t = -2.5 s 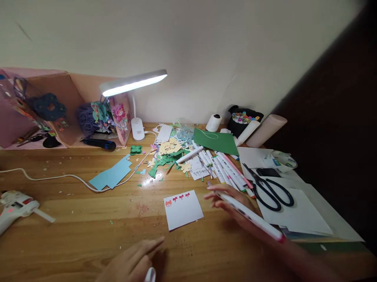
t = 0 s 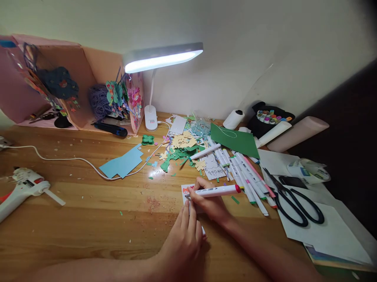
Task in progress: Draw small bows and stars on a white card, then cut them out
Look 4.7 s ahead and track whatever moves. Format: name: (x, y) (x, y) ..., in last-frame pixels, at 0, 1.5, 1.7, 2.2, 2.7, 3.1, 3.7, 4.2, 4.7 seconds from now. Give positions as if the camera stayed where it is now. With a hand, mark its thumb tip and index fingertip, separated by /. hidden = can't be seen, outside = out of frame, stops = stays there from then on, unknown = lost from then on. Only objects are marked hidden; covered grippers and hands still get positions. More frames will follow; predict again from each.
left hand: (204, 232)/(196, 219) (203, 238)/(198, 218) (203, 243)/(199, 222) (205, 242)/(199, 220) (205, 237)/(198, 217) (205, 235)/(198, 217) (204, 235)/(197, 220) stops

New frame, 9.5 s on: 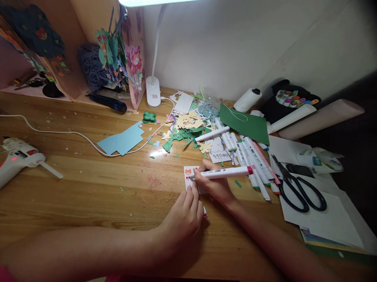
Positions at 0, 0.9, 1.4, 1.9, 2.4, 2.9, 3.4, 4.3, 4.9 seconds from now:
white card with bow drawings: (193, 181) (193, 181) (193, 181) (193, 181) (193, 181) (192, 181) (192, 181) (202, 180) (206, 181)
white marker with red end: (222, 173) (222, 172) (223, 172) (223, 172) (222, 173) (222, 173) (221, 172) (250, 174) (259, 232)
white cap of red marker: (205, 211) (205, 211) (205, 210) (205, 210) (205, 210) (205, 210) (205, 211) (203, 206) (209, 224)
left hand: (203, 212)/(198, 198) (202, 213)/(199, 198) (203, 213)/(198, 198) (203, 213)/(198, 199) (202, 212)/(198, 199) (202, 212)/(198, 198) (201, 212)/(197, 198) (205, 208)/(198, 197) (219, 234)/(205, 226)
right hand: (194, 170)/(204, 178) (194, 170)/(204, 178) (195, 170)/(205, 178) (195, 170)/(205, 177) (194, 171)/(204, 179) (194, 172)/(204, 178) (193, 171)/(204, 178) (215, 165)/(222, 175) (214, 223)/(213, 214)

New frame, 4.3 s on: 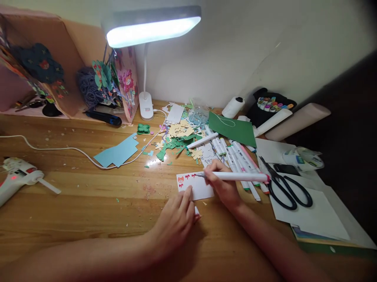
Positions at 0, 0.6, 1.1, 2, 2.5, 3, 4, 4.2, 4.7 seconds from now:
white marker with red end: (234, 177) (245, 231) (248, 253) (246, 158) hidden hidden hidden hidden hidden
white cap of red marker: (197, 211) (202, 229) hidden hidden hidden hidden hidden hidden hidden
white marker with green end: hidden hidden hidden hidden hidden (251, 156) (227, 188) (236, 199) (242, 195)
white cap of green marker: hidden hidden hidden hidden hidden hidden (196, 198) (204, 209) (202, 227)
left hand: (198, 214)/(192, 203) (210, 237)/(199, 231) (197, 234)/(200, 231) (211, 238)/(202, 238) (208, 233)/(204, 236) (202, 227)/(206, 229) (203, 201)/(202, 199) (210, 215)/(205, 220) (203, 241)/(197, 233)
right hand: (204, 171)/(211, 180) (205, 227)/(203, 218) (194, 237)/(187, 228) (247, 163)/(240, 153) (242, 166)/(241, 166) (253, 161)/(254, 164) (216, 187)/(208, 191) (210, 207)/(209, 214) (222, 180)/(219, 177)

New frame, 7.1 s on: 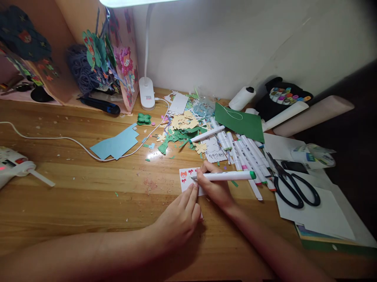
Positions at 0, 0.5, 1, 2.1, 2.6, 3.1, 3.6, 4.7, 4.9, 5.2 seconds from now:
white card with bow drawings: (191, 182) (191, 182) (190, 183) (191, 182) (191, 182) (191, 182) (191, 182) (192, 182) (195, 182) (199, 181)
white marker with green end: (225, 176) (222, 176) (222, 176) (226, 174) (226, 175) (226, 176) (225, 175) (223, 177) (239, 178) (241, 210)
right hand: (196, 170)/(206, 179) (194, 172)/(204, 181) (194, 173)/(204, 182) (198, 169)/(207, 179) (198, 169)/(207, 179) (198, 169)/(207, 179) (197, 172)/(206, 181) (196, 173)/(206, 182) (207, 172)/(214, 183) (204, 204)/(214, 210)

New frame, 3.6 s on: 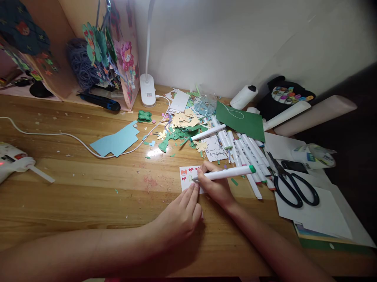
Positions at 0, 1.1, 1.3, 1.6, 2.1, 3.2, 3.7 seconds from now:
white card with bow drawings: (191, 180) (192, 180) (195, 180) (199, 179) stops
white marker with green end: (225, 173) (223, 175) (240, 177) (242, 208) (249, 244) hidden hidden
white cap of green marker: (203, 215) (200, 212) (200, 211) (199, 206) (215, 231) hidden hidden
white marker with light green end: hidden hidden hidden hidden hidden (252, 159) (294, 192)
left hand: (199, 213)/(196, 206) (200, 212)/(195, 205) (199, 210)/(196, 205) (204, 208)/(196, 209) (198, 215)/(199, 219) (199, 224)/(214, 221) (206, 214)/(217, 205)
right hand: (197, 170)/(206, 179) (197, 171)/(206, 180) (207, 170)/(215, 182) (205, 202)/(214, 208) (188, 220)/(181, 218) (256, 174)/(260, 181) outside/(353, 212)

